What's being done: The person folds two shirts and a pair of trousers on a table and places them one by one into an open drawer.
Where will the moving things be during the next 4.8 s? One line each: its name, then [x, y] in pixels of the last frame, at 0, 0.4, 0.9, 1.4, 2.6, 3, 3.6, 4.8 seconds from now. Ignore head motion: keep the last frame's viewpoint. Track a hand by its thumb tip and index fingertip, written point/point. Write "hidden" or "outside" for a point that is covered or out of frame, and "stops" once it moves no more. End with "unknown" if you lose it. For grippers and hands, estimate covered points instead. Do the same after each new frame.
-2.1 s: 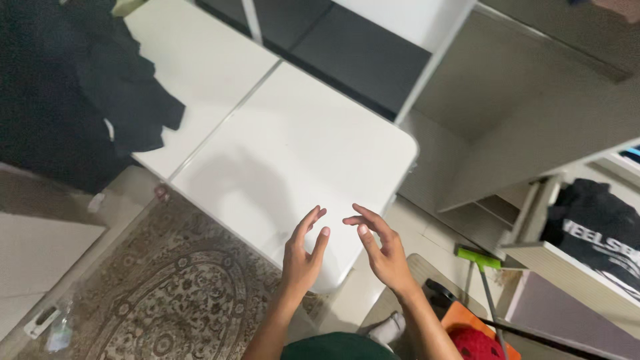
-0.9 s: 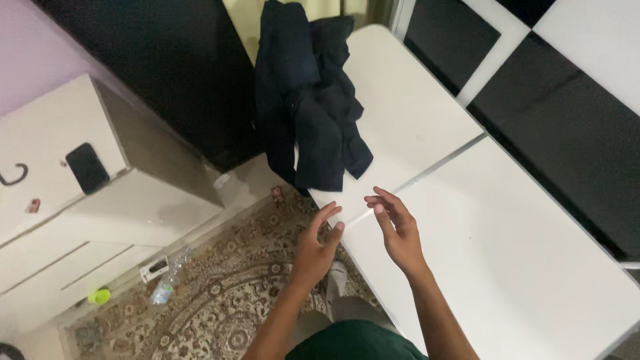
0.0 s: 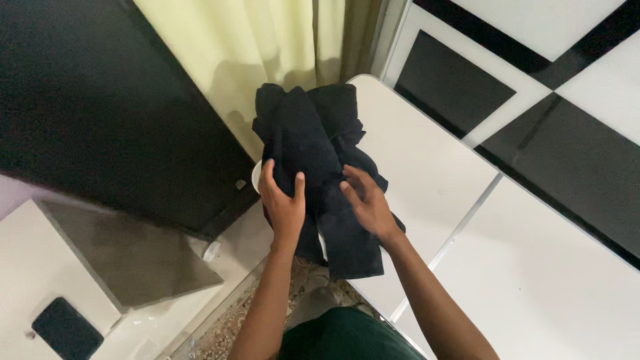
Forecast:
dark navy trousers: [303, 160] [321, 155] [414, 201] [512, 320] outside outside outside [510, 307]
left hand: [302, 175]/[279, 160] [306, 132]/[291, 126] [448, 234]/[453, 218] [554, 342]/[558, 316] [560, 328]/[563, 299] outside outside [453, 251]/[443, 245]
right hand: [344, 184]/[347, 166] [347, 175]/[349, 163] [433, 212]/[414, 204] outside outside outside outside outside

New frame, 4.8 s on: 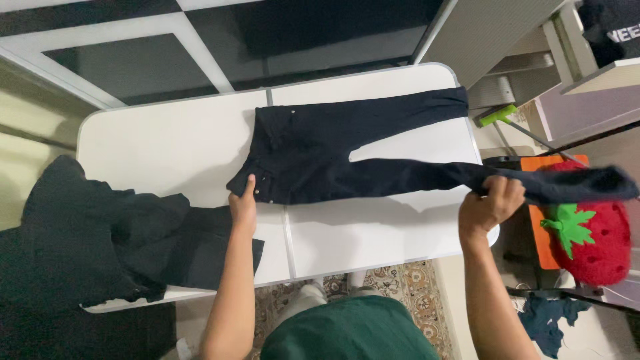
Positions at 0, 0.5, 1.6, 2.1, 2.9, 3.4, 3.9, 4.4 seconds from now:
dark navy trousers: [350, 145] [328, 165] [327, 170] [322, 174] [324, 177] [317, 189] [346, 160] [344, 139]
left hand: [252, 176]/[252, 176] [243, 211]/[236, 216] [247, 220]/[242, 218] [255, 228]/[255, 225] [262, 226]/[255, 227] [227, 243]/[214, 249] [239, 171]/[196, 179] [262, 123]/[233, 123]
right hand: [487, 189]/[485, 188] [424, 229]/[429, 216] [461, 185]/[474, 177] [482, 192]/[484, 197] [507, 226]/[525, 232] [506, 219]/[507, 214] [534, 143]/[542, 135] [497, 88]/[514, 84]

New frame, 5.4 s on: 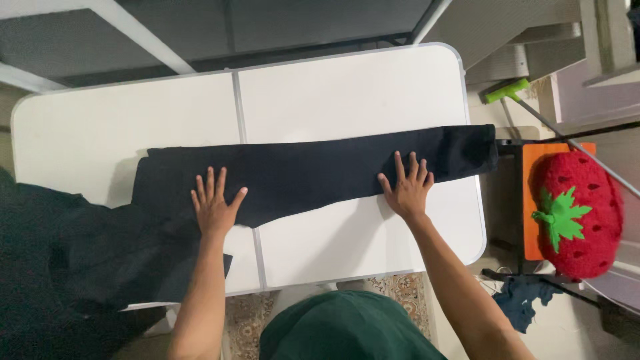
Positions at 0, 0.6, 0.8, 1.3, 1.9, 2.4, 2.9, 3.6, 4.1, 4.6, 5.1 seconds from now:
dark navy trousers: [310, 175] [308, 177] [310, 176] [303, 179] [303, 179] [305, 179] [283, 186] [275, 187] [261, 182] [263, 180] [317, 173]
left hand: [246, 191]/[223, 168] [248, 193]/[224, 176] [283, 204]/[258, 183] [301, 202]/[289, 180] [228, 198]/[195, 201] [348, 204]/[352, 181] [340, 175]/[344, 173] [378, 193]/[379, 182] [307, 184]/[287, 177] [208, 189]/[186, 212] [320, 209]/[315, 176]
right hand: [383, 175]/[400, 154] [485, 162]/[495, 169] [492, 163]/[506, 165] [376, 184]/[390, 159] [398, 180]/[418, 160] [492, 155]/[483, 147] [373, 202]/[389, 171] [386, 177]/[393, 174] [321, 199]/[325, 176] [321, 202]/[325, 178] [368, 176]/[357, 166]

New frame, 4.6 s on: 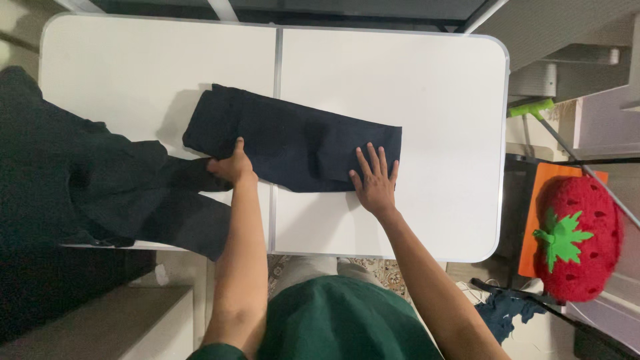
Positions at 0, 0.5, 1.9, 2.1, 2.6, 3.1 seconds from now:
dark navy trousers: [292, 143] [352, 143] [366, 167] [367, 166] [397, 194] [592, 230]
left hand: [238, 140]/[211, 159] [350, 177]/[355, 141] [337, 180]/[323, 170] [331, 170]/[322, 169] [373, 188]/[368, 185] [574, 224]/[562, 207]
right hand: [350, 173]/[358, 150] [402, 156]/[390, 145] [400, 184]/[403, 176] [400, 183]/[401, 176] [437, 212]/[433, 202] outside/[617, 249]

